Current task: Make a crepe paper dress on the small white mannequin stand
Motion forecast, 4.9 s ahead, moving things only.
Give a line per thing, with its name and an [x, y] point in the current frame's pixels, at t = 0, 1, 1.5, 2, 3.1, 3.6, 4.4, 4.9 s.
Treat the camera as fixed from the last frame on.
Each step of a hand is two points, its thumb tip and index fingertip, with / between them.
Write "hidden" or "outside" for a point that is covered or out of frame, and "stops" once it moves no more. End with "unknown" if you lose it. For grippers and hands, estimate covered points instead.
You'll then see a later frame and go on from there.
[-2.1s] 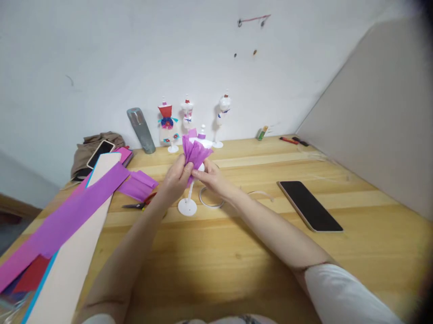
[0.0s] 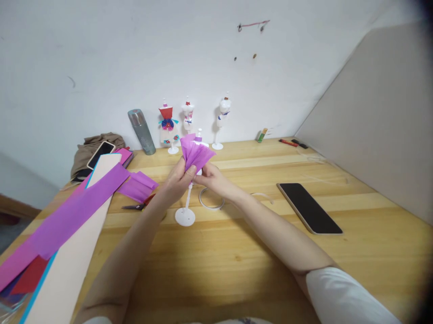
small white mannequin stand with purple collar: [194, 175] [194, 175] [194, 173] [195, 173] [195, 179] [190, 188] hidden hidden
pleated purple crepe paper fan: [196, 155] [195, 153] [194, 154] [194, 153] [200, 155] [207, 166] [209, 168] [210, 169]
left hand: [195, 166]/[196, 165] [197, 169]/[196, 167] [195, 165]/[192, 172] [195, 166]/[194, 177] [198, 170]/[193, 171] [201, 183]/[196, 185] [198, 183]/[192, 184] [198, 184]/[192, 185]
right hand: [186, 176]/[184, 167] [186, 174]/[184, 166] [187, 177]/[185, 165] [188, 172]/[186, 166] [206, 183]/[202, 177] [216, 166]/[216, 162] [216, 174]/[222, 168] [215, 173]/[219, 174]

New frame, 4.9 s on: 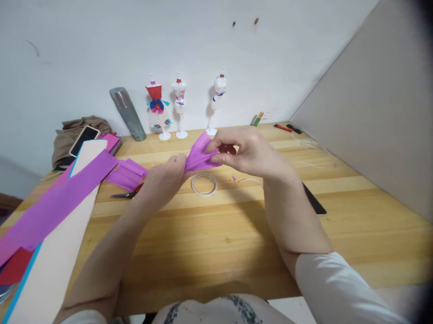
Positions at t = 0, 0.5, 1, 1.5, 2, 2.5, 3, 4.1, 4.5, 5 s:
right hand: [205, 158]/[210, 159] [211, 148]/[210, 151] [217, 150]/[218, 145] [206, 153]/[220, 149] [203, 149]/[210, 146] [205, 158]/[207, 159] [202, 154]/[210, 156] [213, 142]/[216, 141] [207, 165]/[207, 150] [207, 153]/[213, 152]

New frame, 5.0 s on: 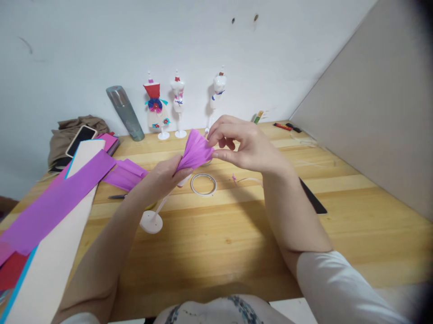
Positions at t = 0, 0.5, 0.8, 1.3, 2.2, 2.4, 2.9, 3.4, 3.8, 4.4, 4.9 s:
small white mannequin stand with purple collar: [182, 179] [182, 180] [182, 180] [182, 180] [184, 181] [185, 180] [186, 176] [185, 162] [185, 158] stops
pleated purple crepe paper fan: [196, 152] [195, 152] [194, 152] [193, 151] [195, 153] [195, 153] [194, 149] [178, 139] stops
left hand: [192, 169]/[183, 175] [192, 168]/[186, 172] [192, 168]/[184, 173] [191, 168]/[183, 174] [193, 169]/[183, 174] [194, 169]/[185, 175] [195, 164]/[188, 173] [183, 153]/[185, 156] [179, 148]/[186, 149] [180, 149]/[189, 149] [178, 152]/[183, 157]
right hand: [207, 152]/[212, 152] [204, 158]/[204, 153] [205, 152]/[209, 156] [202, 148]/[208, 154] [198, 148]/[208, 150] [199, 147]/[204, 143] [215, 135]/[217, 134] [181, 174]/[171, 154] [178, 170]/[173, 147] [182, 166]/[176, 147] [182, 167]/[176, 150]

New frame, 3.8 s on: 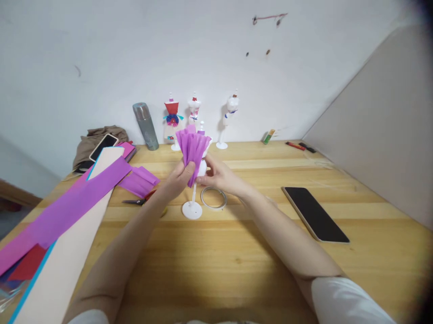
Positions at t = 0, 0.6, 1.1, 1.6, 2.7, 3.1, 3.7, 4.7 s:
pleated purple crepe paper fan: [193, 150] [195, 152] [193, 153] [195, 155] [190, 156] [191, 157] [193, 158] [195, 161]
left hand: [195, 160]/[200, 161] [196, 161]/[203, 161] [194, 163]/[197, 169] [198, 165]/[203, 167] [193, 166]/[193, 176] [193, 167]/[196, 172] [192, 167]/[198, 171] [191, 164]/[187, 172]
right hand: [192, 181]/[189, 158] [196, 177]/[191, 159] [196, 178]/[191, 161] [198, 177]/[193, 163] [196, 167]/[195, 154] [198, 167]/[201, 167] [200, 166]/[201, 170] [205, 169]/[205, 172]

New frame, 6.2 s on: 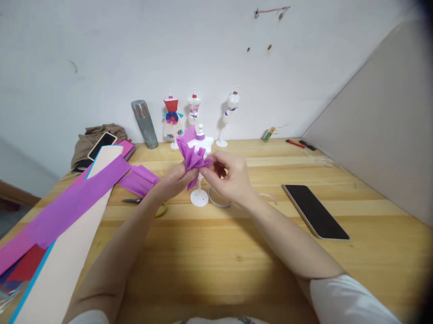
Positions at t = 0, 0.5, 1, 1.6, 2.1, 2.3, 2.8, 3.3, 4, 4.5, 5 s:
small white mannequin stand with purple collar: [200, 166] [199, 167] [199, 167] [203, 172] [206, 183] [206, 183] [206, 183] [206, 182] [210, 177] stops
pleated purple crepe paper fan: [194, 157] [192, 156] [191, 155] [198, 153] [200, 156] [199, 156] [200, 157] [202, 156] [209, 151] stops
left hand: [200, 167]/[198, 173] [197, 167]/[196, 169] [198, 164]/[194, 174] [206, 164]/[211, 159] [209, 166]/[212, 162] [212, 168]/[211, 161] [216, 176]/[218, 165] [219, 181]/[215, 168] [198, 161]/[198, 163] [196, 162]/[201, 167] [196, 165]/[206, 167]
right hand: [202, 169]/[210, 174] [205, 169]/[202, 162] [200, 169]/[204, 161] [200, 174]/[198, 157] [202, 162]/[192, 168] [200, 160]/[189, 167] [197, 171]/[189, 165] [197, 168]/[188, 162] [202, 162]/[197, 157] stops

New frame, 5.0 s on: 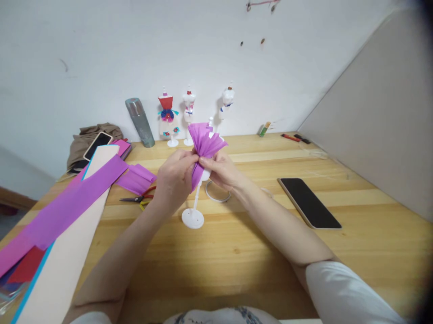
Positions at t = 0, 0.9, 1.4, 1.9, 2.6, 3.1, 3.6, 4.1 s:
small white mannequin stand with purple collar: [204, 174] [202, 169] [205, 164] [201, 162] [191, 166] stops
pleated purple crepe paper fan: [204, 147] [206, 143] [212, 147] [208, 145] [216, 152] [214, 151] [214, 152] [215, 155]
left hand: [191, 161]/[202, 163] [197, 161]/[201, 158] [204, 167]/[203, 168] [197, 163]/[194, 162] [197, 162]/[195, 155] [195, 161]/[193, 154] [194, 162]/[193, 157] [196, 163]/[195, 163]
right hand: [196, 159]/[195, 155] [196, 156]/[191, 152] [202, 160]/[192, 154] [208, 180]/[192, 158] [223, 150]/[221, 143] [229, 154]/[221, 151] [229, 150]/[221, 160] [225, 150]/[219, 159]

